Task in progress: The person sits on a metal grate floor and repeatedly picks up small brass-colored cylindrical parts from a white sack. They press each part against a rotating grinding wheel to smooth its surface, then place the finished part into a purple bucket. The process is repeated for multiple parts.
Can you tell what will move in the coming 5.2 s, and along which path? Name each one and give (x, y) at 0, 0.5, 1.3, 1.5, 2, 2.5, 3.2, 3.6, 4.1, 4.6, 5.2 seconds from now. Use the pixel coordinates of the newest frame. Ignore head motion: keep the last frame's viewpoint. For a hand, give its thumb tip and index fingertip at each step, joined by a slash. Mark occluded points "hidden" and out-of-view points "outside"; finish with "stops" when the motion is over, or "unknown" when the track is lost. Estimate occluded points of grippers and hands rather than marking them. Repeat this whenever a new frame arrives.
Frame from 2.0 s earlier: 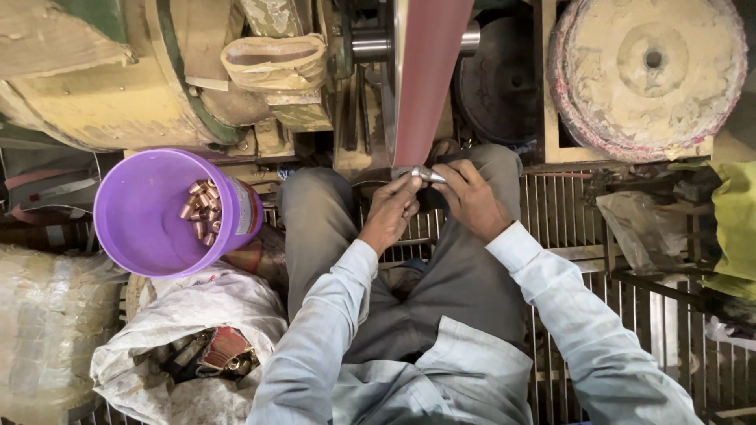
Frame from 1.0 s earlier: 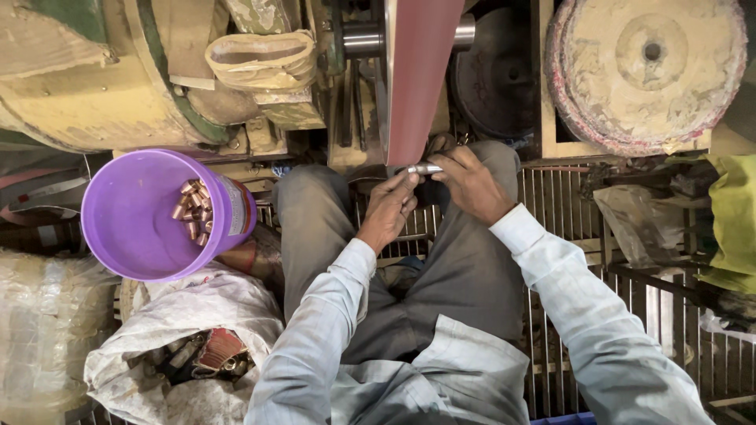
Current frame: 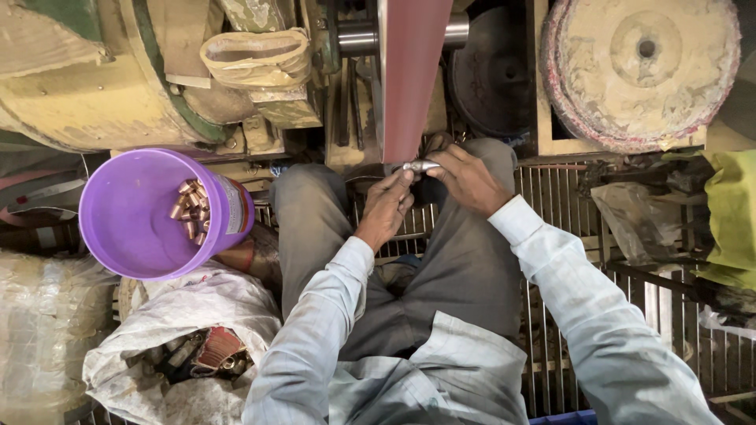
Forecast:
silver metal holder tube: (428, 165) (428, 164) (429, 163) (428, 163) (428, 163) (436, 240) (401, 300) (398, 303) (391, 308) (387, 319) (388, 326)
small brass cylindrical part: (409, 166) (408, 165) (407, 164) (407, 164) (407, 164) (412, 233) (367, 292) (369, 295) (366, 299) hidden hidden
left hand: (407, 172)/(417, 170) (408, 171)/(418, 170) (405, 171)/(416, 169) (405, 171)/(416, 170) (406, 169)/(417, 169) (419, 250)/(422, 229) (357, 303)/(358, 253) (372, 303)/(362, 263) (366, 307)/(365, 272) (379, 319)/(364, 296) (360, 306)/(365, 304)
right hand: (432, 170)/(428, 158) (430, 172)/(431, 159) (430, 169)/(432, 160) (431, 167)/(433, 163) (433, 164)/(436, 162) (440, 253)/(442, 237) (409, 317)/(406, 284) (405, 321)/(404, 288) (404, 325)/(397, 295) (400, 337)/(387, 304) (394, 343)/(393, 316)

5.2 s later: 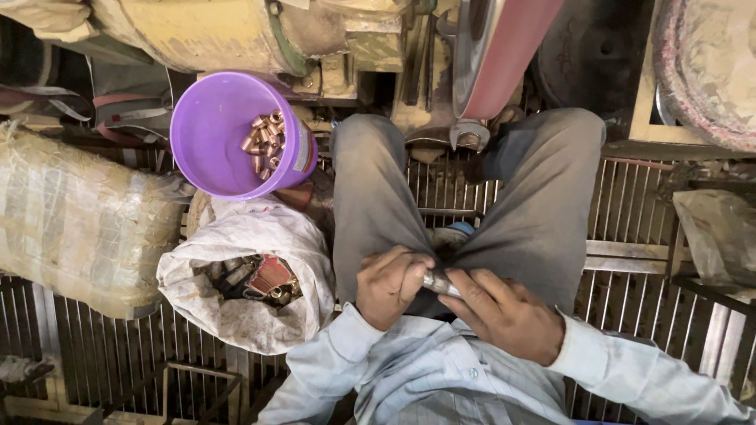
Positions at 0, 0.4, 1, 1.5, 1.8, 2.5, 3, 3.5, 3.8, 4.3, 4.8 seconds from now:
silver metal holder tube: (445, 286) (451, 289) (440, 286) (436, 275) (443, 285) (447, 283) (458, 287) (456, 290) (456, 289) (484, 210) (499, 151)
small brass cylindrical part: hidden hidden hidden (417, 263) (419, 264) (422, 265) (417, 267) (407, 295) (404, 288) hidden hidden
left hand: (423, 261)/(426, 261) (427, 266)/(424, 268) (422, 258)/(424, 260) (408, 238)/(422, 254) (411, 249)/(426, 265) (408, 238)/(427, 256) (394, 241)/(432, 262) (440, 298)/(445, 274) (441, 294)/(445, 278) (465, 216)/(474, 200) (477, 159)/(484, 149)
right hand: (447, 305)/(452, 278) (445, 302)/(444, 278) (452, 275)/(437, 294) (432, 289)/(444, 265) (441, 300)/(444, 278) (438, 295)/(445, 271) (452, 299)/(453, 281) (482, 285)/(447, 301) (475, 270)/(456, 312) (482, 222)/(487, 200) (497, 161)/(501, 138)

